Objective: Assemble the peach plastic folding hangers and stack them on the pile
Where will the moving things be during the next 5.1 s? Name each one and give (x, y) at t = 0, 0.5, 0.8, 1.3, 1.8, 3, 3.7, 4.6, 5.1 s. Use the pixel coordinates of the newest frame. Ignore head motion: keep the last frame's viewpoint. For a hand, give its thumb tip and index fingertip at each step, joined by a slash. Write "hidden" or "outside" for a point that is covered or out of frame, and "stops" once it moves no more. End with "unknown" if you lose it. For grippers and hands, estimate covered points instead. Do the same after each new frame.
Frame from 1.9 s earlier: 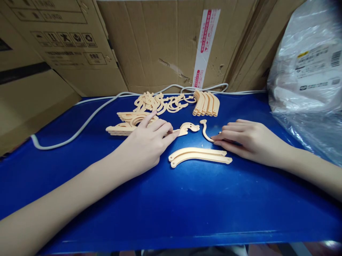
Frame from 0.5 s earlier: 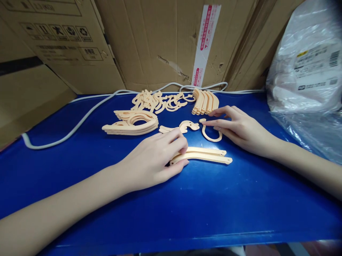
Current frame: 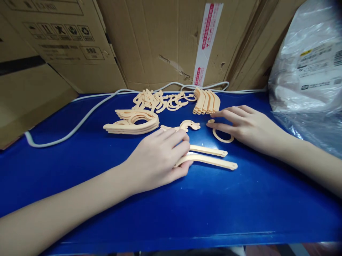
peach plastic hanger hook: (217, 137) (238, 124) (230, 113) (203, 109) (211, 110) (206, 116) (206, 118) (208, 116) (210, 118)
peach curved hanger arm: (206, 159) (198, 146) (159, 145) (167, 141) (172, 143) (183, 143) (185, 143) (184, 147) (186, 147)
left hand: (190, 158)/(183, 158) (181, 136)/(180, 135) (173, 116)/(170, 137) (185, 148)/(169, 146) (178, 144)/(178, 146) (186, 151)/(189, 143) (185, 152)/(182, 142) (185, 153)/(182, 144) (184, 153)/(184, 145)
right hand: (222, 128)/(208, 127) (224, 125)/(220, 125) (219, 129)/(216, 134) (196, 127)/(198, 125) (202, 125)/(207, 120) (204, 131)/(196, 111) (202, 133)/(197, 110) (203, 131)/(195, 107) (203, 128)/(197, 108)

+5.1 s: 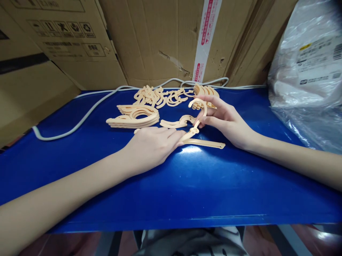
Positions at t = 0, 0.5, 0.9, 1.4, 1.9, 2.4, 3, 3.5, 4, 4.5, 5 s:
peach plastic hanger hook: (205, 107) (204, 107) (204, 107) (205, 104) (184, 98) (181, 104) (182, 110) (182, 111) (182, 112) (178, 109) (180, 111)
peach curved hanger arm: (184, 138) (185, 137) (185, 138) (180, 133) (169, 140) (160, 148) (157, 153) (155, 152) stops
peach curved hanger arm: (199, 142) (199, 142) (199, 142) (199, 142) (193, 140) (192, 140) (199, 140) (196, 139) (195, 141) (193, 142) (193, 143)
left hand: (181, 141)/(182, 135) (183, 142)/(182, 135) (181, 141)/(181, 135) (178, 137)/(183, 128) (182, 140)/(185, 125) (183, 127)/(177, 137) (182, 133)/(187, 130) (182, 130)/(187, 128) (180, 133)/(181, 131) (178, 134)/(177, 134) (177, 135)/(178, 135)
right hand: (199, 118)/(194, 99) (198, 118)/(191, 99) (198, 119)/(190, 100) (198, 121)/(193, 96) (187, 142)/(188, 134) (195, 135)/(193, 141) (191, 141)/(197, 143) (191, 141)/(191, 140) (192, 143)/(189, 141) (190, 146)/(186, 141) (190, 147)/(185, 140)

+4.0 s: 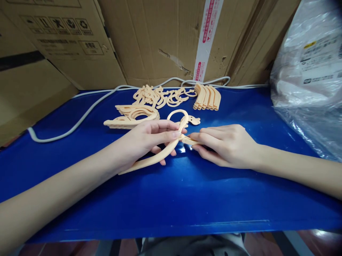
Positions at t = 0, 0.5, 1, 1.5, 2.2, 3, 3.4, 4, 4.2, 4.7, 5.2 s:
peach plastic hanger hook: (185, 113) (180, 111) (183, 113) (185, 114) (187, 114) (188, 113) (190, 115) (193, 124) (194, 124) (196, 128) (193, 126)
peach curved hanger arm: (156, 159) (154, 157) (154, 156) (154, 156) (154, 157) (155, 156) (163, 145) (153, 148) (153, 149) (153, 149) (155, 151)
peach curved hanger arm: (198, 143) (194, 144) (195, 146) (196, 146) (196, 147) (196, 147) (197, 145) (202, 136) (203, 133) (203, 130) (198, 130)
left hand: (183, 136)/(184, 133) (181, 137)/(179, 137) (180, 137)/(180, 137) (180, 138)/(181, 140) (182, 139)/(182, 140) (183, 140)/(182, 140) (184, 141)/(183, 145) (187, 152)/(174, 154) (187, 153)/(173, 154) (187, 154)/(175, 152) (187, 157)/(180, 152)
right hand: (196, 147)/(192, 143) (193, 149)/(189, 144) (193, 151)/(187, 143) (193, 152)/(187, 142) (193, 152)/(186, 142) (193, 152)/(185, 144) (193, 151)/(188, 148) (189, 149)/(199, 138) (188, 147)/(199, 132) (188, 152)/(193, 127) (189, 153)/(192, 129)

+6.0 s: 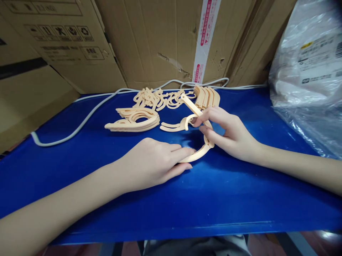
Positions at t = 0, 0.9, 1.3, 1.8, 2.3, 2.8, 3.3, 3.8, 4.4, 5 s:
peach plastic hanger hook: (191, 117) (203, 124) (206, 121) (206, 121) (202, 124) (199, 125) (202, 107) (197, 116) (198, 111) (198, 111)
peach curved hanger arm: (190, 159) (203, 145) (212, 150) (212, 148) (213, 150) (211, 149) (198, 144) (194, 137) stops
peach curved hanger arm: (197, 111) (202, 118) (205, 116) (205, 116) (203, 120) (199, 120) (207, 102) (200, 111) (202, 107) (202, 105)
small peach hanger clip: (183, 122) (183, 122) (183, 122) (179, 133) (180, 134) (177, 137) (170, 124) (173, 129) (176, 133) (173, 137)
small peach hanger clip: (178, 129) (178, 129) (178, 129) (175, 143) (176, 143) (172, 144) (179, 135) stops
left hand: (189, 166)/(191, 156) (186, 148)/(189, 141) (189, 155)/(190, 130) (183, 148)/(179, 136) (181, 144)/(181, 137) (178, 144)/(179, 139) (169, 133)/(178, 119) (174, 133)/(175, 133) (176, 133)/(170, 148) (179, 140)/(168, 149)
right hand: (203, 130)/(197, 131) (208, 124)/(201, 118) (207, 122)/(202, 116) (208, 120)/(200, 118) (207, 121)/(199, 119) (209, 151)/(200, 147) (199, 147)/(199, 146) (192, 141)/(190, 136) (194, 140)/(186, 134) (194, 141)/(185, 133)

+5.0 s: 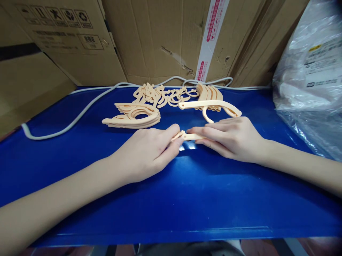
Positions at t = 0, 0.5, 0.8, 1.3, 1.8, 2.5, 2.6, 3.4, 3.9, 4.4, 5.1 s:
peach plastic hanger hook: (205, 110) (202, 116) (200, 122) (201, 120) (201, 118) (201, 117) (202, 117) (197, 120) (195, 122) (195, 116) (196, 115)
peach curved hanger arm: (199, 137) (198, 141) (199, 144) (201, 144) (200, 144) (199, 147) (200, 147) (202, 144) (206, 164) (192, 167) (193, 172)
peach curved hanger arm: (210, 103) (206, 110) (203, 117) (205, 114) (206, 113) (206, 110) (207, 109) (201, 113) (199, 116) (200, 112) (202, 112)
small peach hanger clip: (177, 137) (176, 142) (178, 146) (177, 146) (176, 149) (179, 149) (181, 149) (179, 162) (177, 171) (175, 159) (182, 171)
left hand: (183, 140)/(171, 148) (184, 146)/(166, 145) (182, 148)/(163, 148) (182, 147)/(166, 149) (180, 146)/(166, 150) (181, 146)/(173, 151) (182, 146)/(174, 151) (179, 144)/(168, 151) (180, 162)/(175, 170) (182, 149)/(186, 151) (191, 164)/(183, 156)
right hand: (199, 141)/(189, 132) (197, 146)/(186, 137) (198, 148)/(187, 141) (200, 149)/(188, 141) (200, 149)/(189, 141) (198, 150)/(188, 141) (198, 151)/(190, 140) (209, 123)/(206, 125) (206, 127)/(201, 128) stops

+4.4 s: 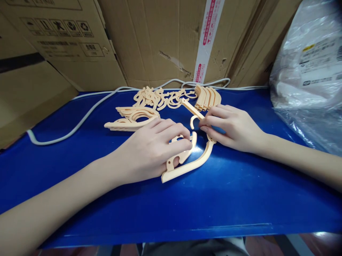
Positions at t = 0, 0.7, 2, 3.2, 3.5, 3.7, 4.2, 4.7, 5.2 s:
peach plastic hanger hook: (193, 118) (194, 117) (194, 146) (205, 160) (198, 157) (190, 158) (184, 150) (185, 150) (184, 142)
peach curved hanger arm: (191, 166) (192, 172) (198, 165) (185, 182) (177, 168) (171, 158) (176, 141) (180, 136) (173, 131)
peach curved hanger arm: (198, 114) (200, 114) (197, 140) (213, 175) (203, 172) (194, 172) (185, 165) (184, 163) (184, 162)
small peach hanger clip: (174, 159) (181, 171) hidden (196, 147) (191, 145) (191, 150) (190, 145) (188, 140) (186, 133)
small peach hanger clip: (182, 136) (182, 136) (187, 138) (213, 109) (212, 120) (211, 133) (210, 139) (211, 146) (213, 155)
left hand: (181, 150)/(185, 151) (189, 163)/(182, 157) (185, 158)/(187, 155) (185, 162)/(190, 170) (176, 151)/(186, 164) (174, 147)/(181, 165) (169, 138)/(172, 148) (171, 151)/(182, 160) (167, 140)/(177, 140)
right hand: (204, 128)/(201, 128) (204, 128)/(201, 128) (204, 148)/(196, 148) (221, 92)/(221, 95) (208, 114)/(202, 118) (199, 138)/(201, 138) (201, 146)/(206, 141) (201, 163)/(208, 151) (201, 167)/(205, 161)

